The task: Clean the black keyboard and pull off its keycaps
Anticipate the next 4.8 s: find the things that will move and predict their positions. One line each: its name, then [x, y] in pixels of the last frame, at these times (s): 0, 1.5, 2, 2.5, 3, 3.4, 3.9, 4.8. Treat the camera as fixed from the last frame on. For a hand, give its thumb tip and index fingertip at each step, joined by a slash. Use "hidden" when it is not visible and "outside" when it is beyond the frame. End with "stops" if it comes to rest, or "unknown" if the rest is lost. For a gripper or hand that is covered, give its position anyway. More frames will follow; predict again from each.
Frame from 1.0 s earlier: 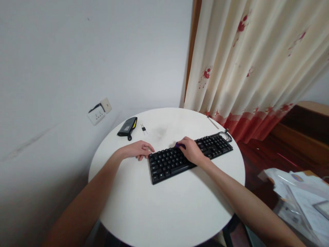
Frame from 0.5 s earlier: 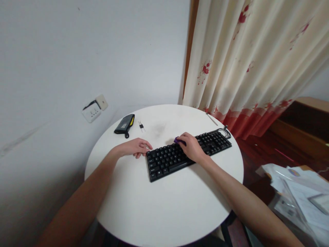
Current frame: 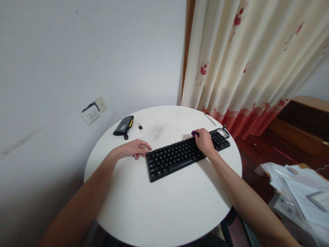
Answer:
purple cleaning gel: [195, 134] [190, 141] [181, 147] [178, 156] [182, 155] [186, 145] [182, 150] [196, 138]
right hand: [197, 134]/[193, 134] [190, 141]/[187, 139] [183, 148]/[179, 147] [181, 155]/[176, 156] [185, 157]/[180, 157] [187, 147]/[182, 146] [184, 151]/[180, 151] [196, 141]/[192, 140]

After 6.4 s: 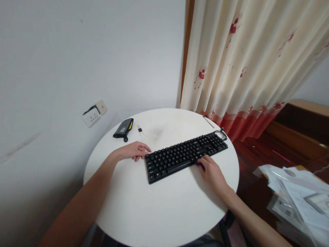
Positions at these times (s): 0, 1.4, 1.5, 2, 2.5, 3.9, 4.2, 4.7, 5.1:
purple cleaning gel: [200, 165] [195, 141] [188, 147] [210, 134] [202, 136] [216, 148] [218, 145] [219, 143] [215, 140]
right hand: [201, 167]/[195, 166] [195, 142]/[191, 142] [190, 148]/[186, 147] [210, 136]/[206, 134] [204, 137]/[199, 136] [217, 148]/[212, 146] [221, 146]/[217, 143] [221, 143]/[217, 141] [217, 141]/[213, 139]

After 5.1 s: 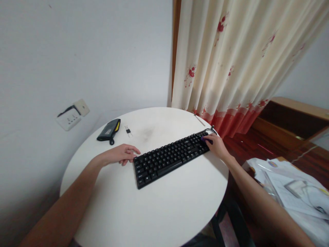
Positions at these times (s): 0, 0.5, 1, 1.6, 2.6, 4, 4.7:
purple cleaning gel: [206, 139] [203, 137] [201, 136] [206, 131] [211, 131] [207, 155] [193, 163]
right hand: [208, 140]/[204, 137] [205, 137]/[200, 135] [203, 136]/[198, 134] [208, 131]/[203, 132] [211, 133]/[207, 131] [207, 155]/[203, 154] [194, 164]/[191, 164]

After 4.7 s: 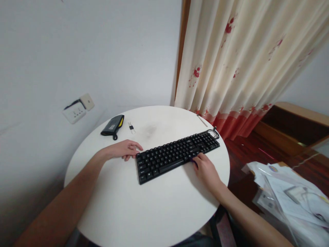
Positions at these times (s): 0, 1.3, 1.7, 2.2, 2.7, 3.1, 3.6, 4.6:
purple cleaning gel: [194, 162] [173, 171] [171, 172] [169, 174] [159, 177] [123, 196] [129, 182] [134, 162]
right hand: [195, 163]/[192, 163] [177, 172]/[175, 174] [154, 185]/[153, 187] [173, 179]/[168, 178] [162, 180]/[161, 181] [130, 197]/[128, 197] [135, 184]/[130, 183] [138, 166]/[132, 167]

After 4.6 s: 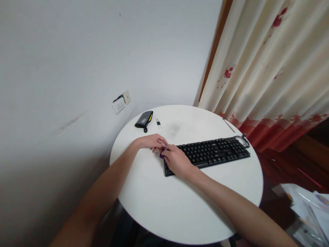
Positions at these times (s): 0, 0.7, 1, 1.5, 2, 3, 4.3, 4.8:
purple cleaning gel: [162, 154] [168, 144] [167, 146] [174, 144] [194, 141] [221, 133] [254, 134] [227, 114]
left hand: [164, 149]/[168, 147] [163, 150]/[162, 151] [162, 151]/[162, 151] [163, 150]/[165, 151] [163, 150]/[165, 149] [164, 148]/[165, 149] [165, 148]/[164, 149] [164, 148]/[162, 151]
right hand: [165, 157]/[160, 158] [171, 144]/[165, 146] [170, 144]/[165, 147] [179, 142]/[172, 146] [198, 141]/[192, 143] [223, 135]/[216, 135] [254, 135]/[250, 132] [228, 116]/[227, 114]

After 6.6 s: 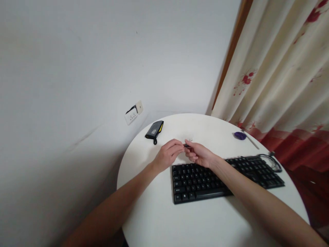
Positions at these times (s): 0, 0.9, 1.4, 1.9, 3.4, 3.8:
wire keycap puller: [187, 146] [194, 137] [184, 147] [180, 154] [194, 140] [193, 140]
black keyboard: [225, 177] [229, 173] stops
black keycap: hidden hidden hidden hidden [181, 135] [174, 132]
left hand: [183, 150]/[186, 150] [179, 176]/[185, 153] [176, 165]/[177, 160] [178, 164]/[177, 159] [182, 137]/[183, 135] [178, 135]/[178, 133]
right hand: [186, 140]/[186, 148] [192, 136]/[190, 142] [181, 147]/[182, 154] [178, 155]/[177, 160] [193, 135]/[189, 143] [192, 136]/[189, 143]

